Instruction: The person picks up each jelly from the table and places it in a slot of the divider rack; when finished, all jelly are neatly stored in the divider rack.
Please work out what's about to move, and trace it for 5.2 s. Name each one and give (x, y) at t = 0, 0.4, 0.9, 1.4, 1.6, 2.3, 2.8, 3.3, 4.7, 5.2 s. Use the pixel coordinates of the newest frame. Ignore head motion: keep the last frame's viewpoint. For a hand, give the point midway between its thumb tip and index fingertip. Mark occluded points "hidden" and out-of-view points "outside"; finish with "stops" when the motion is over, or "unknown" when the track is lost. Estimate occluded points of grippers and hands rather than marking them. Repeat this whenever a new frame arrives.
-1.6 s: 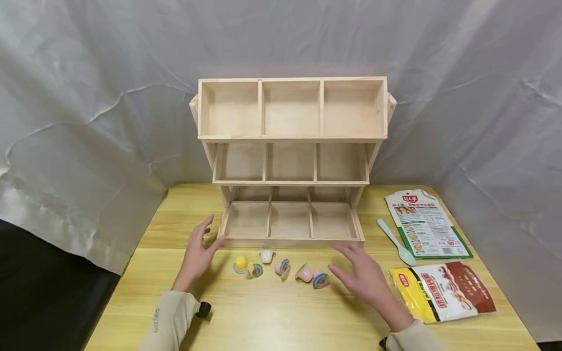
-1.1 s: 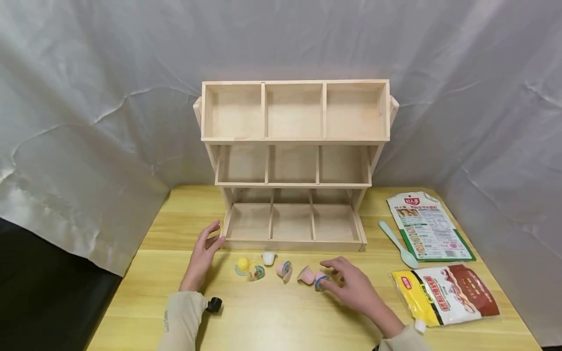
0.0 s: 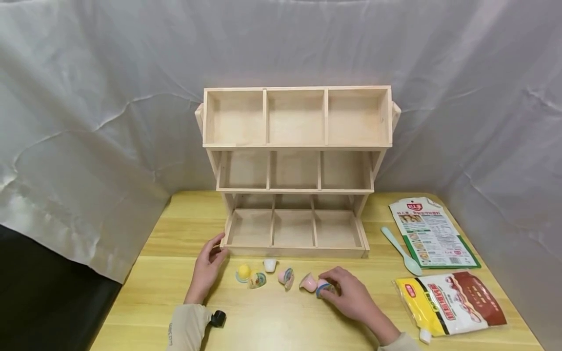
pink jelly cup: (323, 288) (323, 288) (324, 289) (326, 284) (323, 277) (294, 247) (281, 235) (275, 232) (274, 225) (265, 218)
right hand: (320, 286) (320, 286) (322, 287) (324, 282) (321, 275) (293, 246) (281, 234) (275, 230) (270, 224) (262, 218)

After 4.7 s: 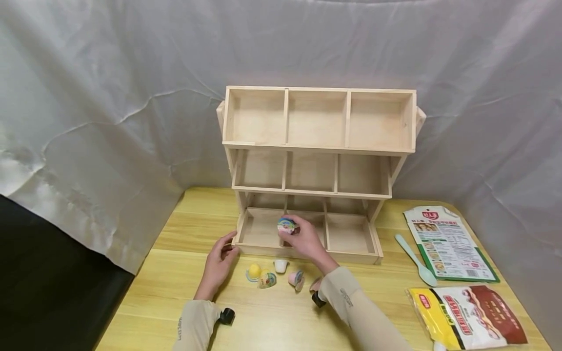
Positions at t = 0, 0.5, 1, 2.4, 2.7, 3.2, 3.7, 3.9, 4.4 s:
pink jelly cup: (286, 226) (277, 218) (275, 218) (258, 224) stops
right hand: (282, 225) (274, 218) (272, 218) (257, 226) (257, 226) (257, 227) (283, 225) (291, 233) (293, 252)

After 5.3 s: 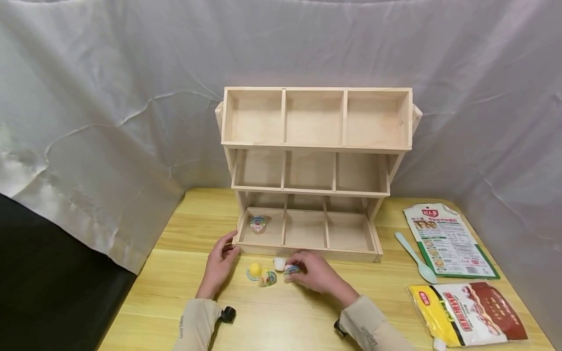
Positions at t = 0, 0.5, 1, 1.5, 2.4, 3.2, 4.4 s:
pink jelly cup: (292, 270) (291, 269) (292, 264) (292, 262) (292, 257) (290, 252) (283, 230)
right hand: (288, 273) (288, 272) (291, 266) (291, 262) (291, 258) (289, 253) (280, 230)

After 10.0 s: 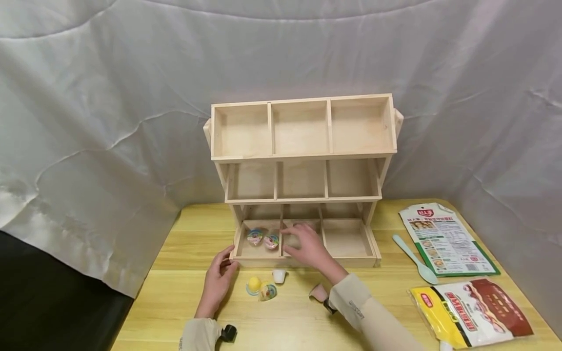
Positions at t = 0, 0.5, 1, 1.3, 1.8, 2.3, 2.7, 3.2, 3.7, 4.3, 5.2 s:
white jelly cup: (279, 276) (279, 276) (279, 276) (279, 276) (279, 276) (279, 276) (279, 276) (277, 280) (279, 281) (279, 278) (286, 257)
right hand: (284, 241) (289, 249) (292, 255) (292, 258) (291, 263) (289, 269) (280, 276) (275, 279) (278, 281) (278, 277) (285, 259)

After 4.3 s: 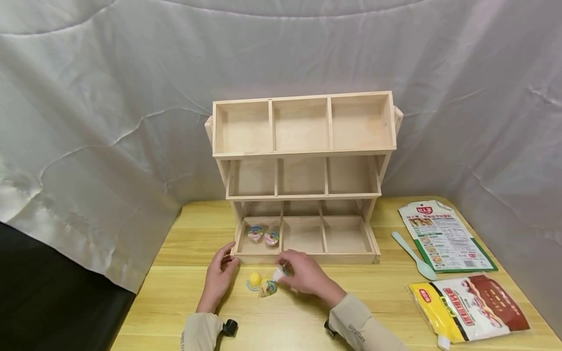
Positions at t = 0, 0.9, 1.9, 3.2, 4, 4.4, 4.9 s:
white jelly cup: (279, 274) (287, 254) (289, 254) (291, 253) (298, 245) (300, 244) (303, 241)
right hand: (279, 273) (286, 255) (287, 255) (289, 253) (297, 244) (300, 243) (301, 241)

